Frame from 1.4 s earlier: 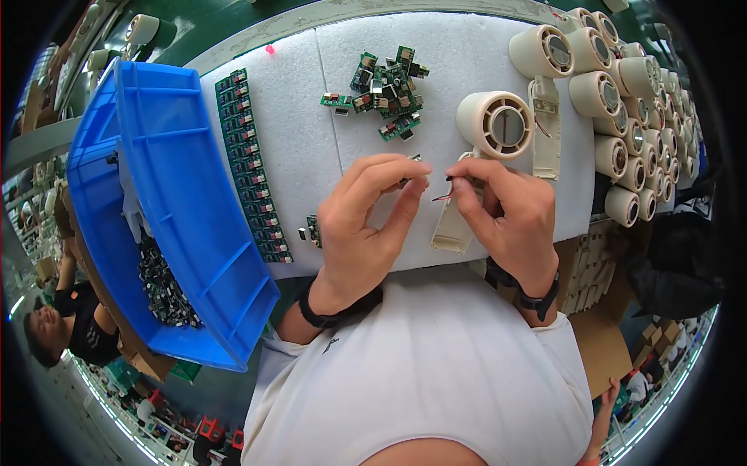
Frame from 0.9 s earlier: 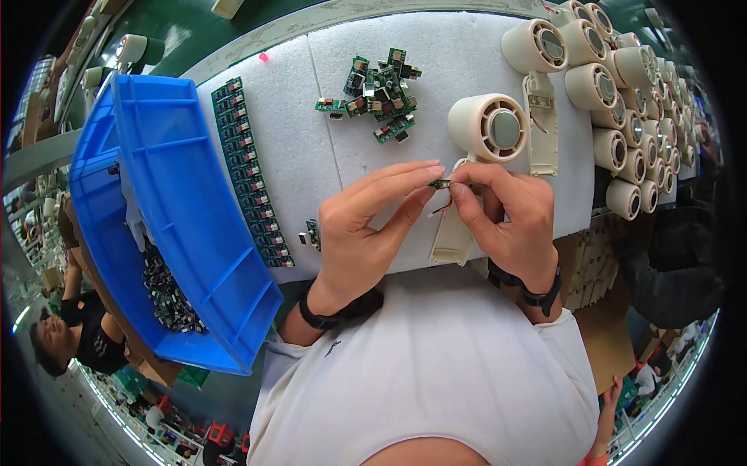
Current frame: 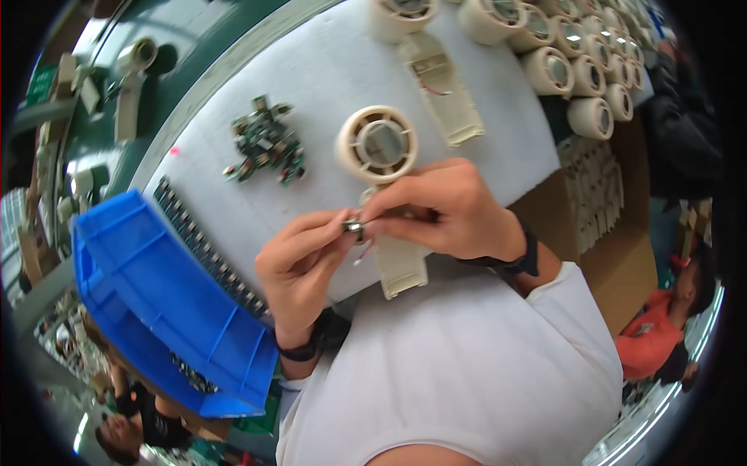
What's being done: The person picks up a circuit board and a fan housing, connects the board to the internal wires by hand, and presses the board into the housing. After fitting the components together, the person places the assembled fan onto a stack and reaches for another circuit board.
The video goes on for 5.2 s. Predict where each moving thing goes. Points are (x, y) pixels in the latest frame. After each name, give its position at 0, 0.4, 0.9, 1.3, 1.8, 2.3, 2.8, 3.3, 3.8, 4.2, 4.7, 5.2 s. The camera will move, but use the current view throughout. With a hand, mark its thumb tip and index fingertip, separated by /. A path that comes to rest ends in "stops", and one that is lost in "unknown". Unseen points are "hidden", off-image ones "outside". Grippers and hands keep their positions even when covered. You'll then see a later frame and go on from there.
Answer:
cream handheld fan housing: (383, 181) (381, 176) (350, 170) (375, 177) (377, 175) (380, 173) (380, 173) (378, 171) (365, 170) (371, 170) outside (246, 2)
small green circuit board: (353, 226) (348, 227) (269, 207) (345, 187) (356, 186) (371, 189) (373, 192) (373, 193) (347, 204) (369, 194) outside (232, 7)
left hand: (342, 242)/(340, 214) (343, 243)/(343, 219) (296, 224)/(292, 202) (341, 224)/(340, 191) (350, 222)/(349, 190) (351, 219)/(354, 194) (354, 220)/(356, 198) (355, 229)/(350, 210) (338, 229)/(337, 210) (349, 228)/(345, 207) (307, 255)/(298, 229) (310, 274)/(304, 244)
right hand: (373, 236)/(369, 220) (373, 225)/(367, 211) (353, 229)/(352, 215) (389, 230)/(374, 228) (382, 227)/(383, 226) (393, 204)/(393, 200) (390, 203)/(385, 197) (371, 222)/(372, 214) (363, 216)/(361, 204) (371, 177)/(350, 136) outside outside

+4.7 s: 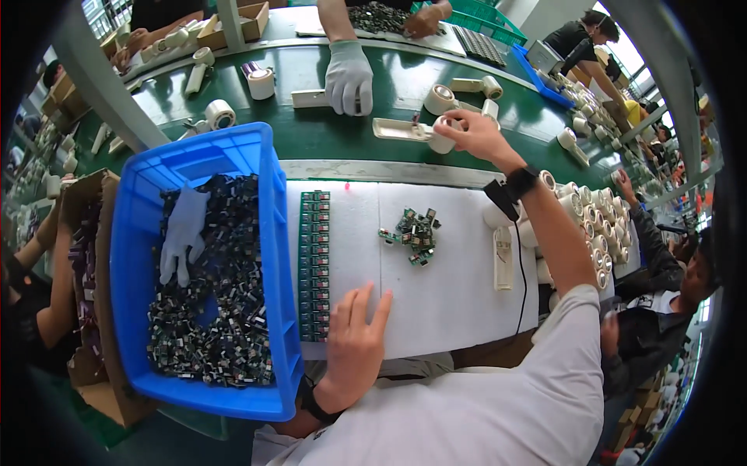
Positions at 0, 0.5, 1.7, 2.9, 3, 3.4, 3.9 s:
cream handheld fan housing: (425, 132) (400, 131) hidden hidden hidden hidden hidden
small green circuit board: (417, 126) (391, 126) hidden hidden hidden hidden hidden
cream handheld fan housing: (449, 103) (439, 105) (460, 299) (463, 295) (463, 296) (461, 297) (458, 300)
left hand: (373, 319)/(388, 297) (360, 336)/(381, 309) (416, 331)/(428, 314) (422, 308)/(425, 286) (421, 311)/(427, 288) (420, 316)/(436, 297) (420, 322)/(437, 303)
right hand: (439, 125)/(446, 117) (439, 119)/(445, 110) (464, 305)/(464, 307) (444, 305)/(446, 299) (446, 305)/(448, 301) (449, 310)/(450, 307) (444, 318)/(448, 313)

